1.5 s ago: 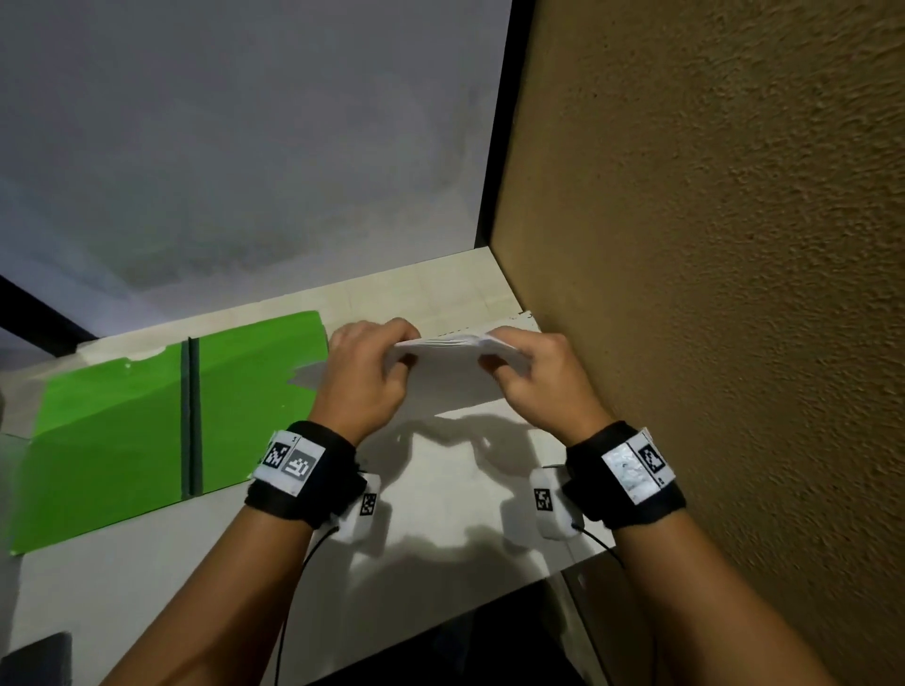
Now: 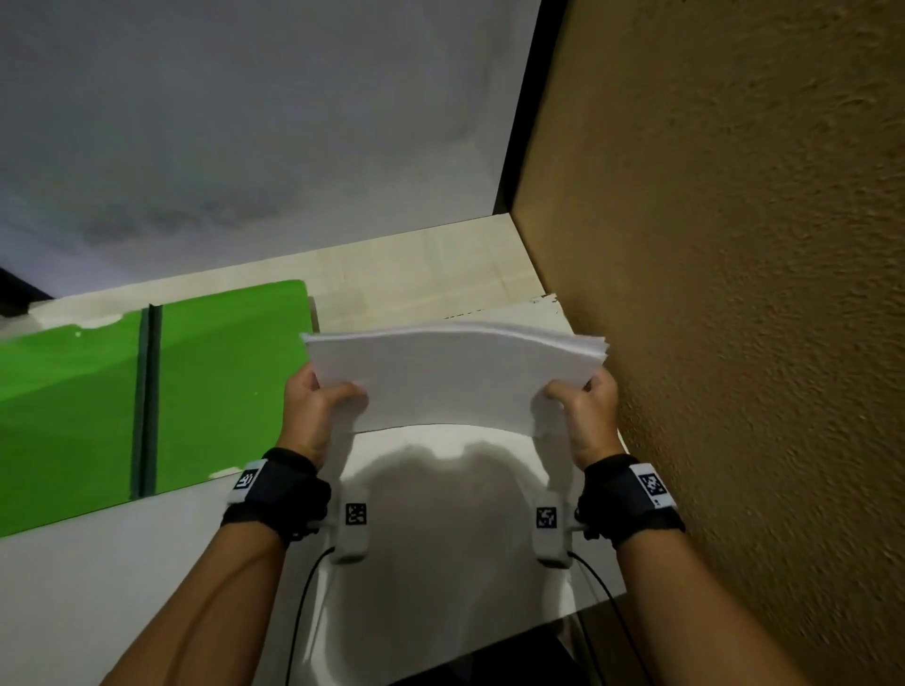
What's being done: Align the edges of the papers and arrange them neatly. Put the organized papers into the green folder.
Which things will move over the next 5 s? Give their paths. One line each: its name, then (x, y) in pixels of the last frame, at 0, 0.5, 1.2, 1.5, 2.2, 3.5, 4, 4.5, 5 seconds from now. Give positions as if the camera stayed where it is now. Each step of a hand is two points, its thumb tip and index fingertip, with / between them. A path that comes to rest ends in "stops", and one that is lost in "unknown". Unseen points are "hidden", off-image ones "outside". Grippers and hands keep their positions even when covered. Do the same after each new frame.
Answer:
stack of white papers: (455, 378) (450, 386) (444, 355) (440, 317) (451, 342) (456, 348) (429, 353) (375, 380) (423, 391)
green folder: (146, 403) (146, 403) (146, 403) (146, 403) (146, 403) (146, 403) (146, 403) (146, 403) (175, 415)
left hand: (366, 392)/(359, 369) (363, 411)/(355, 377) (360, 335)/(364, 318) (387, 283)/(364, 226) (387, 345)/(366, 323) (401, 385)/(387, 366) (358, 402)/(356, 346) (263, 392)/(261, 392) (254, 500)/(249, 452)
right hand: (543, 391)/(548, 364) (543, 414)/(542, 385) (532, 348)/(608, 258) (508, 319)/(496, 316) (518, 356)/(523, 347) (514, 381)/(513, 364) (496, 383)/(496, 338) (439, 432)/(441, 377) (485, 443)/(491, 388)

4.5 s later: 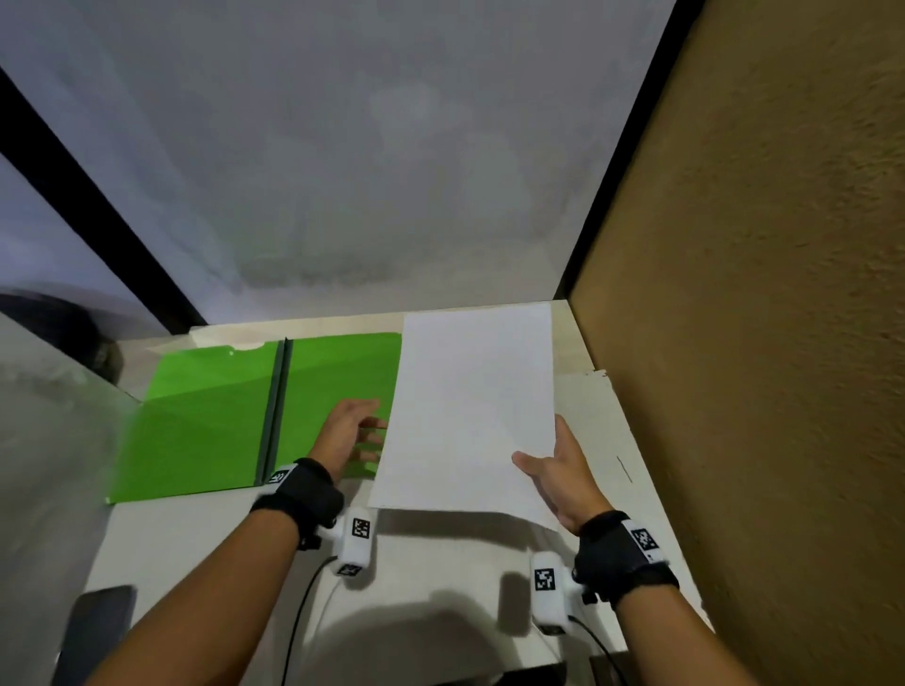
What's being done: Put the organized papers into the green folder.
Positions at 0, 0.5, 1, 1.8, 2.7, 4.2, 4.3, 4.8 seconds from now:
stack of white papers: (471, 410) (503, 426) (531, 457) (478, 473) (475, 477) hidden hidden hidden
green folder: (269, 413) (296, 423) (401, 486) (386, 486) (386, 486) (386, 486) (477, 478) (357, 479)
left hand: (387, 408)/(382, 409) (348, 500)/(346, 462) (446, 544)/(442, 519) (391, 526)/(398, 466) (388, 535)/(414, 495) (429, 511)/(419, 478) (414, 514)/(393, 488) (296, 520)/(278, 513)
right hand: (515, 456)/(521, 415) (549, 473)/(557, 430) (580, 497)/(580, 454) (518, 506)/(522, 468) (530, 492)/(531, 479) (561, 509)/(563, 504) (549, 507)/(556, 498) (432, 508)/(430, 495)

